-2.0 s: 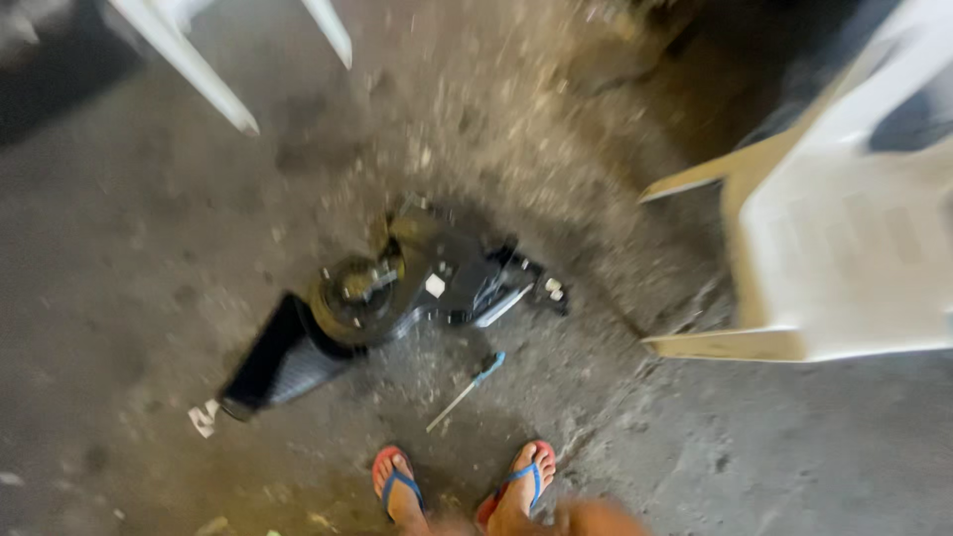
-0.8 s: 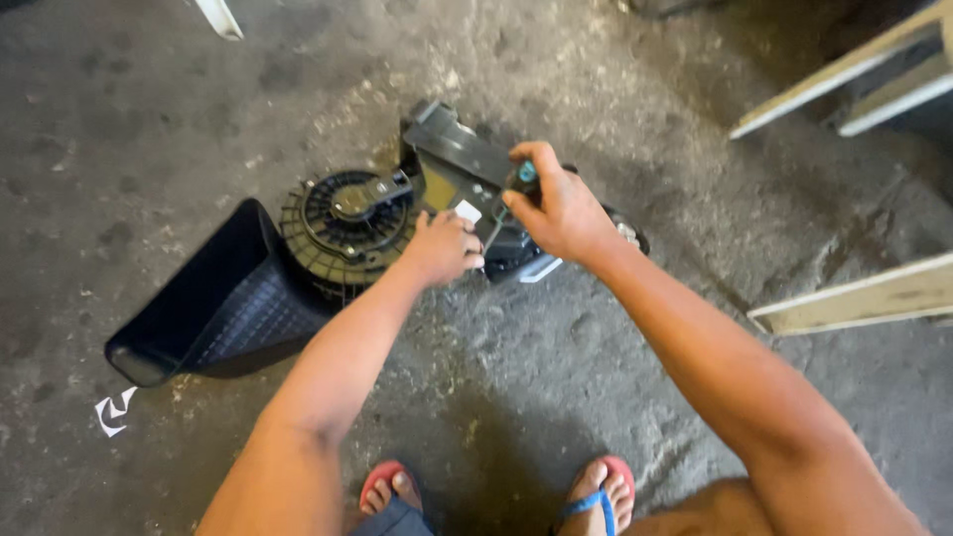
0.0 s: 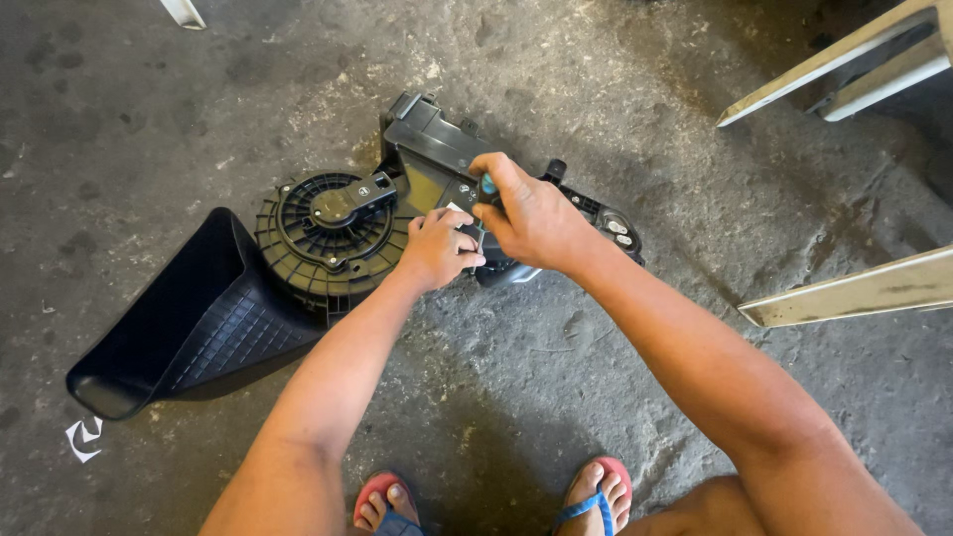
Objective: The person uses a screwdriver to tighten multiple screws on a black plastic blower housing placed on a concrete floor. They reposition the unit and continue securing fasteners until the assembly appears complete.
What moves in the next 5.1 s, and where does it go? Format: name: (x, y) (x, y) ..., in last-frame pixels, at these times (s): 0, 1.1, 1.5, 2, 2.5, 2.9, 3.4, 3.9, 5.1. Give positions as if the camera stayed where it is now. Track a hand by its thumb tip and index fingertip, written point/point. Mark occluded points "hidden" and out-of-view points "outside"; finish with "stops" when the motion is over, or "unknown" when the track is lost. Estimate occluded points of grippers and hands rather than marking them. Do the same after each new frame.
blue and black screwdriver: (484, 205) (480, 206) (481, 206) (488, 186) (493, 208) (503, 214) (508, 198) (510, 206) (522, 207)
left hand: (480, 266)/(475, 257) (481, 263)/(477, 256) (481, 262)/(477, 254) (478, 256)/(477, 251) (500, 240)/(495, 224) (509, 232)/(512, 197) (525, 229)/(519, 200) (526, 216)/(507, 181) (526, 225)/(512, 182)
right hand: (478, 211)/(479, 168) (476, 211)/(474, 170) (477, 209)/(476, 168) (472, 189)/(503, 156) (499, 208)/(486, 178) (499, 204)/(489, 183) (493, 203)/(506, 170) (502, 182)/(515, 168) (512, 187)/(519, 160)

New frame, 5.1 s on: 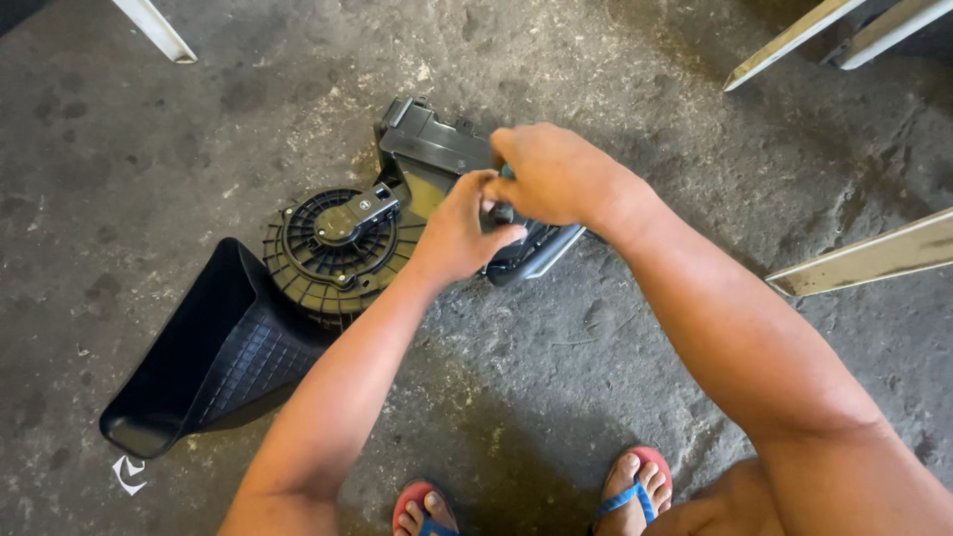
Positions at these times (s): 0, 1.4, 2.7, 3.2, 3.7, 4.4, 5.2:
black plastic blower housing: (372, 253) (365, 254) (369, 260) (366, 260) (365, 255) (356, 253) (345, 264)
blue and black screwdriver: (500, 211) (499, 215) (497, 220) (500, 219) (516, 209) (483, 209) (422, 247)
left hand: (517, 226)/(500, 183) (482, 280)/(471, 285) (485, 282)/(473, 284) (483, 281)/(471, 284) (481, 277)/(470, 281) (475, 265)/(461, 272) (445, 270)/(441, 263)
right hand: (496, 190)/(501, 161) (495, 214)/(482, 180) (486, 208)/(476, 184) (489, 210)/(479, 188) (501, 182)/(508, 164) (482, 202)/(454, 179) (397, 220)/(387, 178)

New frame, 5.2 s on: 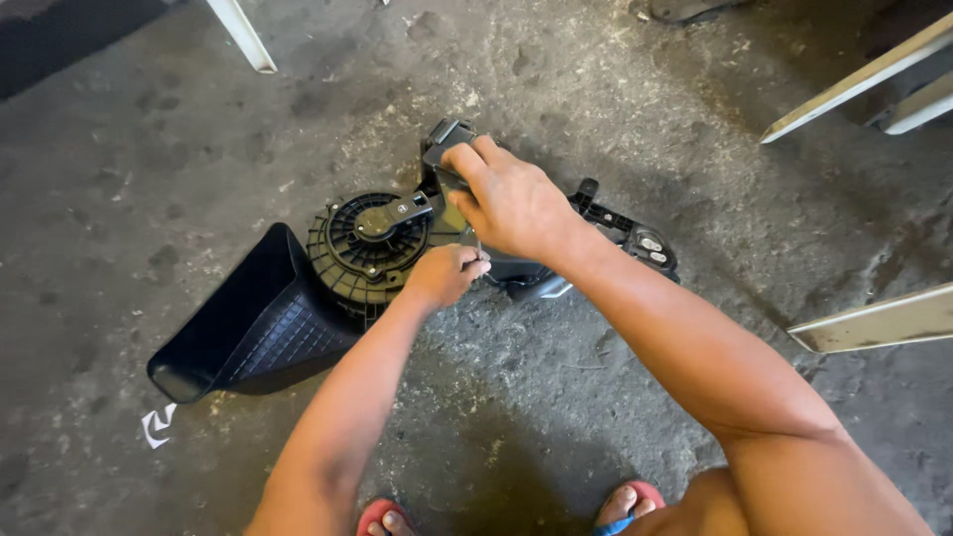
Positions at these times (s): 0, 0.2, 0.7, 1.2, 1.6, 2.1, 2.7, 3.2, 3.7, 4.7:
black plastic blower housing: (399, 250) (399, 250) (399, 250) (399, 250) (399, 250) (399, 250) (399, 250) (399, 250) (407, 254) (429, 251)
blue and black screwdriver: (474, 226) (466, 223) (453, 227) (464, 225) (470, 215) (495, 210) (495, 210) (518, 211) (512, 204) (515, 197)
left hand: (486, 269)/(482, 263) (488, 264)/(482, 264) (486, 264)/(483, 265) (488, 262)/(484, 263) (491, 259)/(491, 253) (490, 255)/(488, 255) (492, 258)/(492, 256) (495, 258)/(496, 253) (502, 270)/(495, 266) (506, 279)/(491, 274)
right hand: (456, 200)/(452, 161) (452, 201)/(449, 163) (441, 206)/(438, 170) (446, 200)/(461, 168) (461, 208)/(461, 190) (484, 180)/(500, 154) (480, 187)/(500, 167) (503, 171)/(527, 153) (508, 187)/(518, 157) (497, 152)/(507, 138)

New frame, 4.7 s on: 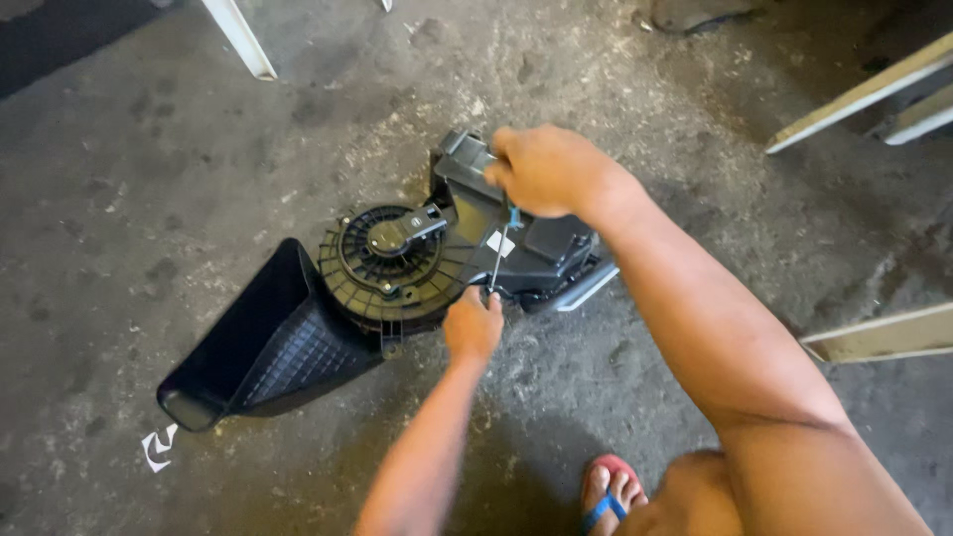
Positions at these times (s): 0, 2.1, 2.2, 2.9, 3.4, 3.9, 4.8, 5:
black plastic blower housing: (417, 268) (371, 238) (372, 239) (383, 237) (379, 248) stops
blue and black screwdriver: (512, 223) (587, 145) (590, 157) (601, 309) (588, 317) (583, 319) (579, 325) (576, 325)
left hand: (495, 294)/(479, 288) (343, 302)/(326, 294) (379, 302)/(357, 305) (503, 339)/(482, 335) (510, 343)/(482, 337) stops
right hand: (495, 178)/(504, 161) (574, 66)/(600, 43) (580, 103)/(607, 79) (611, 311)/(632, 287) (601, 335)/(621, 306) (593, 336)/(611, 308) (591, 344)/(608, 315) (588, 344)/(606, 317)

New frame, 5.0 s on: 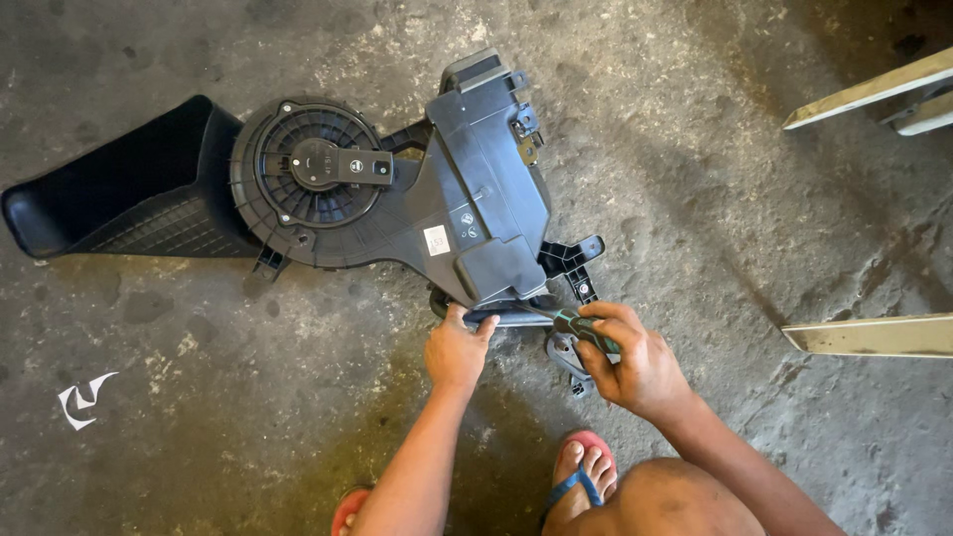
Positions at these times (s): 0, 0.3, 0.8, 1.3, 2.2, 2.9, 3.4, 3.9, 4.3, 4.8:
black plastic blower housing: (348, 204) (349, 203) (351, 201) (356, 200) (367, 195) (374, 198) (391, 191) (397, 181) (386, 184) (382, 179)
blue and black screwdriver: (569, 325) (569, 326) (528, 326) (468, 340) (502, 327) (540, 342) (547, 338) (529, 330) (529, 331) (537, 337)
left hand: (497, 320)/(468, 308) (498, 319)/(468, 308) (498, 318)/(469, 307) (494, 317)/(470, 305) (505, 313)/(478, 306) (508, 312)/(484, 305) (515, 317)/(486, 331) (524, 306)/(521, 318) (518, 306)/(518, 318) (514, 302)/(513, 322)
right hand: (579, 346)/(605, 321) (580, 348)/(604, 326) (538, 360)/(535, 333) (496, 377)/(468, 352) (536, 351)/(532, 339) (553, 377)/(548, 351) (566, 372)/(564, 351) (565, 369)/(546, 334) (561, 365)/(547, 334) (559, 374)/(550, 342)

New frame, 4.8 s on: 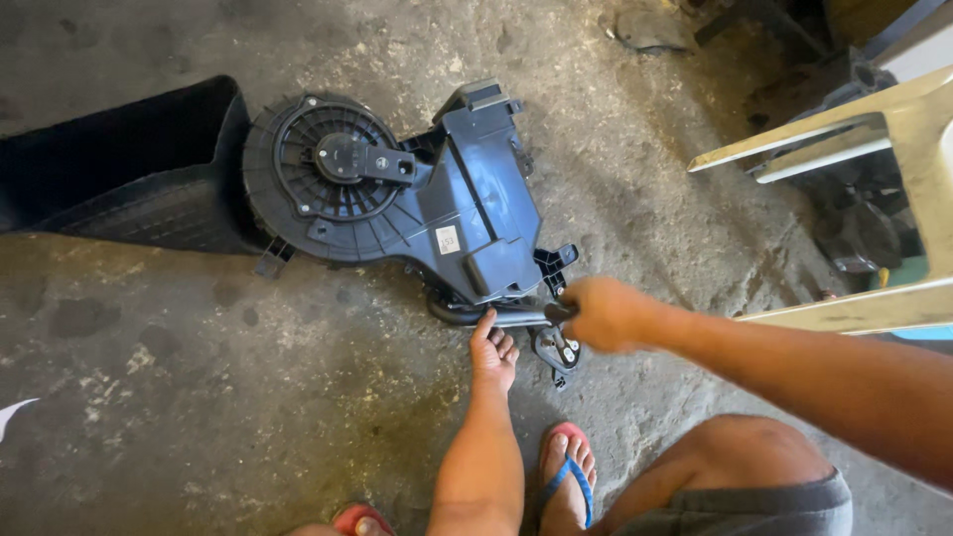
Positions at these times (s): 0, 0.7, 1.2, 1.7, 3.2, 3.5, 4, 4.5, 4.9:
black plastic blower housing: (362, 199) (361, 202) (351, 197) (349, 197) (331, 201) stops
blue and black screwdriver: (557, 311) (551, 298) (548, 293) (562, 284) (540, 291) (547, 292) (545, 285) (544, 281) (556, 284)
left hand: (492, 311)/(490, 331) (490, 313)/(489, 333) (487, 313)/(480, 337) (485, 314)/(483, 330) (497, 301)/(477, 297) (501, 299)/(481, 298) (497, 297)/(477, 296) (496, 293)/(481, 291) (490, 299)/(478, 300)
right hand: (583, 338)/(567, 315) (564, 325)/(567, 309) (560, 310)/(561, 282) (569, 320)/(550, 290) (551, 321)/(542, 286) (548, 325)/(549, 282) (559, 323)/(549, 289) (581, 333)/(556, 325) (591, 306)/(571, 296)

